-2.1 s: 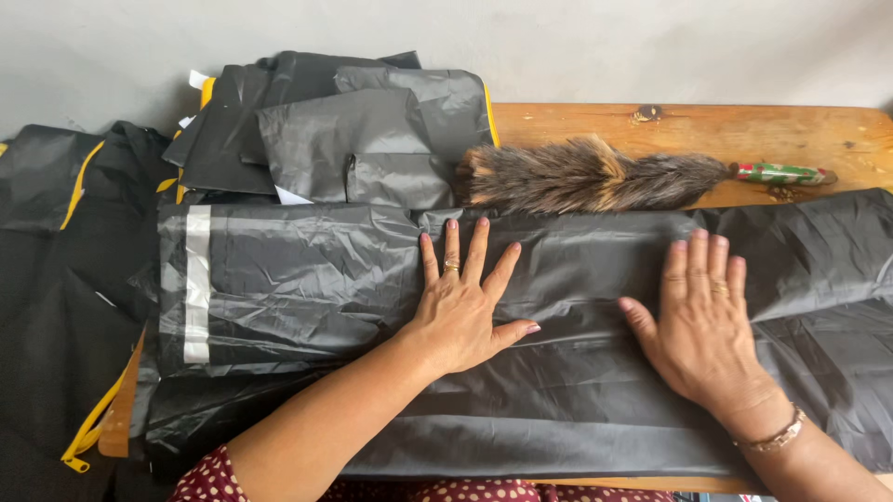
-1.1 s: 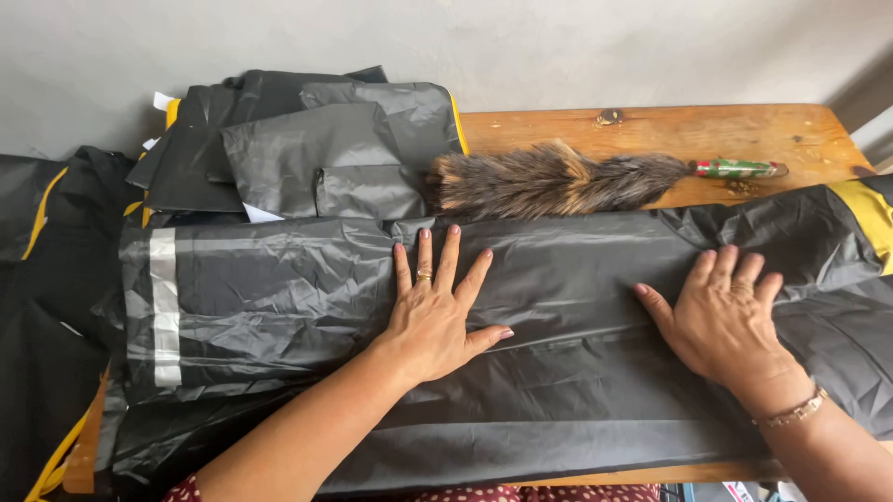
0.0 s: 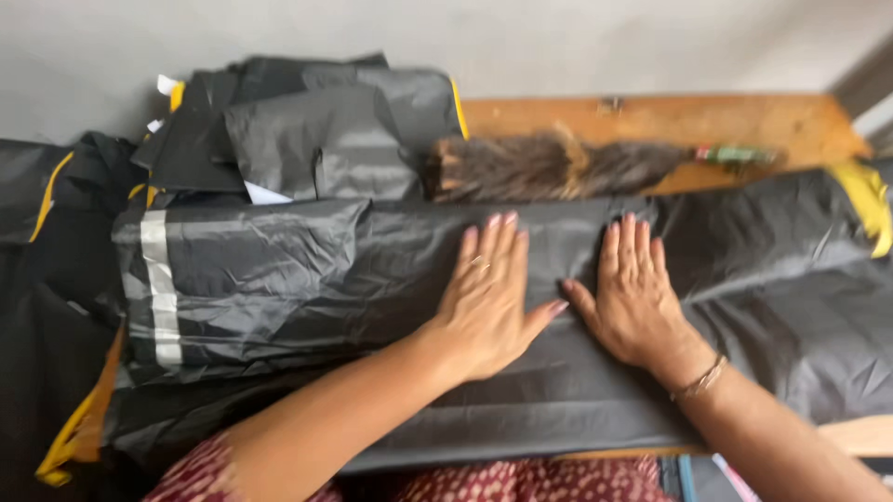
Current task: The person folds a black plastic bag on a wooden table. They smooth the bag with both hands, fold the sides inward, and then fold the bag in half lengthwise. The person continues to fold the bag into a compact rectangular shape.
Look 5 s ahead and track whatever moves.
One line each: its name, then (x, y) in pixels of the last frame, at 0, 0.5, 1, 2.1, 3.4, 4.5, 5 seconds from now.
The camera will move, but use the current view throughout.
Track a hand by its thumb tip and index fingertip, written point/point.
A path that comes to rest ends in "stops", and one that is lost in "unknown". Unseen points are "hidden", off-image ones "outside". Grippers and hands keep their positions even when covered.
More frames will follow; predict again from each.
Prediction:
long black plastic bag with yellow and silver stripes: (537, 314) (520, 318) (535, 323) (488, 333) (475, 334) (471, 296) (477, 327)
left hand: (564, 307)/(520, 235) (527, 315)/(503, 243) (533, 312)/(499, 238) (542, 295)/(508, 226) (524, 322)/(506, 249) stops
right hand: (561, 288)/(614, 230) (473, 319)/(518, 247) (621, 276)/(672, 229) (502, 359)/(555, 278) (532, 294)/(558, 232) (527, 303)/(565, 228) (587, 275)/(632, 217)

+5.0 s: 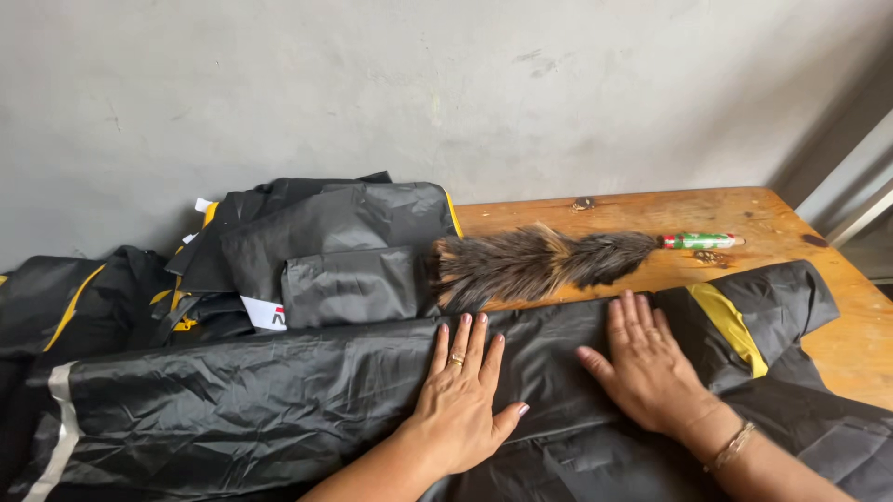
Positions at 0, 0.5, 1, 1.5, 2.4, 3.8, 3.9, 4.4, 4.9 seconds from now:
long black plastic bag with yellow and silver stripes: (481, 418) (480, 428) (488, 427) (487, 426) (485, 426) (478, 427) (475, 422) (446, 451) (407, 453)
left hand: (525, 407)/(500, 335) (508, 410)/(474, 337) (514, 405)/(484, 336) (491, 408)/(480, 337) (507, 414)/(474, 341) (480, 424)/(540, 399) (509, 440)/(549, 408) (528, 455)/(529, 408) (513, 428)/(505, 366)
right hand: (583, 360)/(615, 303) (543, 383)/(562, 322) (572, 383)/(600, 317) (450, 417)/(465, 340) (559, 399)/(570, 331) outside outside outside/(532, 406) (495, 446)/(511, 369)

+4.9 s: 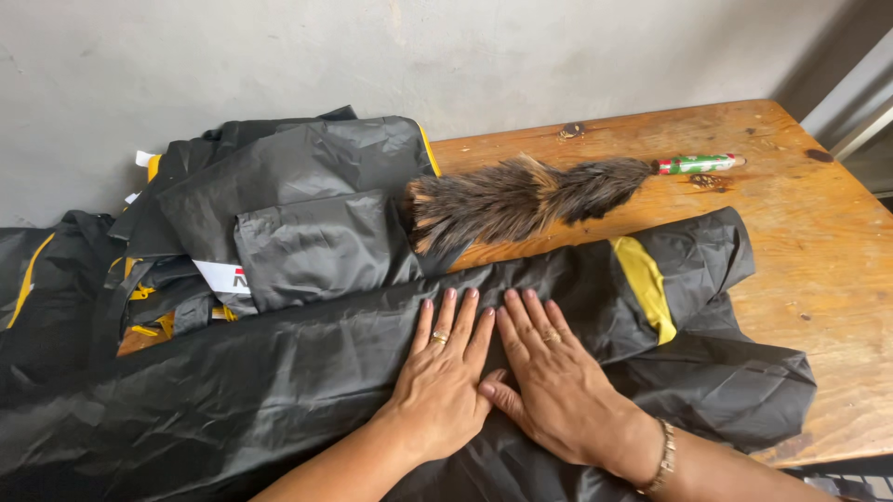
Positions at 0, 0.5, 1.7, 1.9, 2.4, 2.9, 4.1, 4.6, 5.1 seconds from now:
long black plastic bag with yellow and silver stripes: (391, 404) (376, 409) (385, 371) (387, 372) (388, 371) (391, 372) (414, 358) (429, 360) (446, 348)
left hand: (500, 372)/(490, 310) (488, 389)/(480, 324) (571, 345)/(543, 274) (575, 345)/(548, 273) (575, 348)/(549, 277) (568, 349)/(540, 280) (593, 371)/(619, 312) (575, 287)/(547, 305) (664, 243)/(616, 245)
right hand: (482, 391)/(497, 313) (494, 377)/(519, 289) (564, 316)/(579, 253) (590, 297)/(619, 241) (596, 302)/(605, 245) (561, 313)/(575, 254) (573, 342)/(590, 274) (554, 366)/(589, 294) (551, 369)/(589, 297)

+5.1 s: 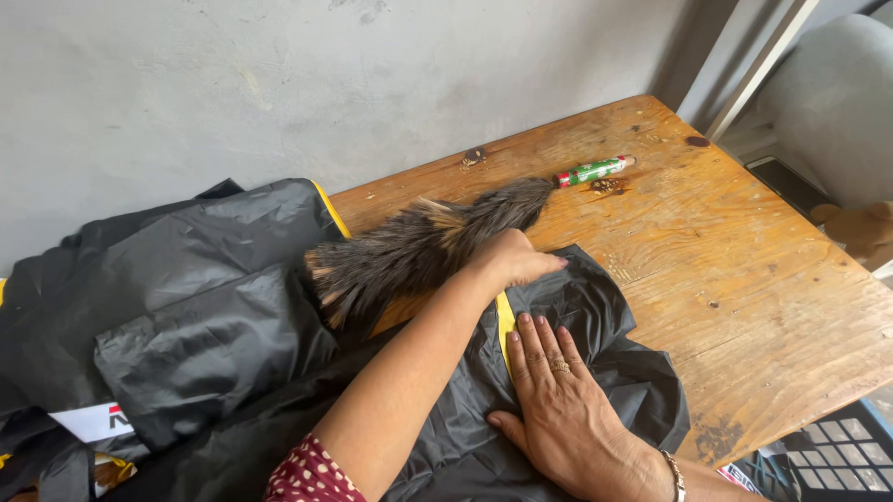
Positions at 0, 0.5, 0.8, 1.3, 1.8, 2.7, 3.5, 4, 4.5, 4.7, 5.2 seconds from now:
long black plastic bag with yellow and silver stripes: (377, 425) (380, 417) (381, 418) (390, 407) (387, 402) (386, 407) (385, 429) (374, 443) (349, 460) (349, 467) (370, 453)
left hand: (569, 263)/(529, 269) (572, 236)/(556, 260) (600, 263)/(575, 268) (577, 283)/(563, 281) (587, 406)/(551, 341) (541, 382)/(543, 370) (485, 285)/(487, 310) (497, 292)/(500, 303) (493, 285)/(495, 280) (478, 284)/(490, 297) (511, 387)/(487, 322)
right hand: (490, 417)/(509, 336) (489, 420)/(508, 337) (490, 418)/(510, 335) (502, 396)/(510, 337) (610, 340)/(612, 391) (589, 302)/(587, 320) (480, 455)/(473, 370) (497, 381)/(487, 333) (493, 417)/(495, 337) (479, 435)/(456, 368) (543, 392)/(513, 326)

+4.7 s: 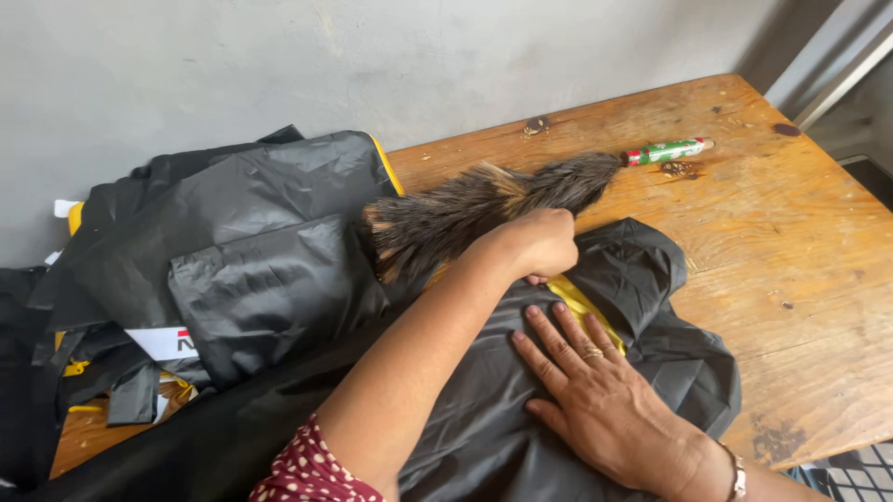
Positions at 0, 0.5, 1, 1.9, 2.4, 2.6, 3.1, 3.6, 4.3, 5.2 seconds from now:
long black plastic bag with yellow and silver stripes: (398, 418) (419, 408) (406, 412) (420, 415) (418, 411) (411, 408) (411, 409) (417, 413) (432, 421) (416, 436)
left hand: (541, 254)/(549, 270) (566, 362)/(547, 294) (480, 383)/(479, 338) (402, 374)/(429, 380) (457, 394)/(460, 395) (459, 388)/(462, 383) (471, 393)/(474, 388) (480, 418)/(490, 399) (501, 381)/(495, 326) (500, 389)/(510, 341)
right hand: (527, 405)/(512, 337) (598, 371)/(575, 301) (599, 374)/(568, 340) (570, 350)/(570, 328) (467, 436)/(487, 419) (494, 411)/(492, 420) (461, 450)/(467, 372) (510, 379)/(493, 302) (542, 339)/(549, 264) (616, 493)/(603, 478)

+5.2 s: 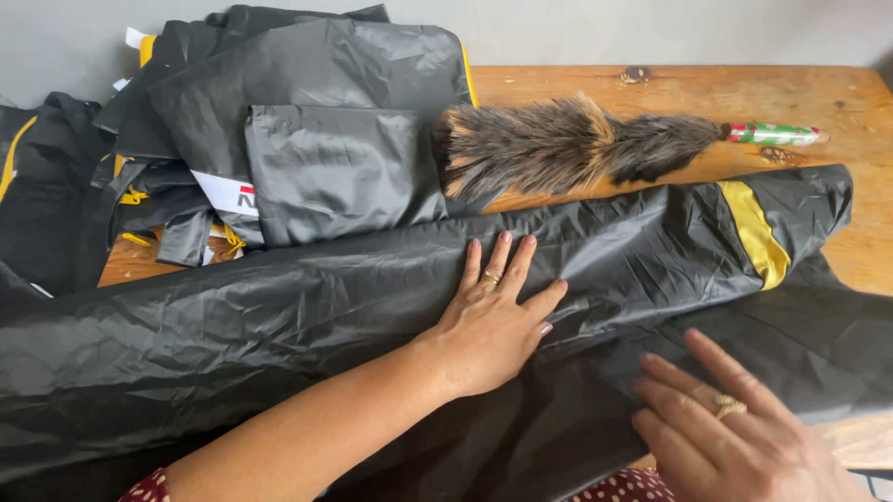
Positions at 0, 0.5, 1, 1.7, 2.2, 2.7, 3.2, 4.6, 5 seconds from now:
long black plastic bag with yellow and silver stripes: (446, 349) (437, 336) (459, 320) (471, 334) (496, 367) (546, 358) (557, 344) (569, 346) (581, 347)
left hand: (543, 326)/(563, 285) (519, 343)/(559, 286) (478, 300)/(483, 316) (416, 435)/(412, 419) (492, 478)/(474, 446) (431, 433)/(440, 440) (546, 372)/(503, 350) (589, 274)/(567, 271) (578, 272)/(564, 278)
right hand: (661, 440)/(646, 425) (599, 306)/(612, 315) (561, 265)/(567, 268) (581, 290)/(591, 295) (621, 323)/(644, 329) (693, 299)/(714, 307) (682, 279)/(682, 291) (654, 261)/(665, 255) (574, 365)/(590, 284)

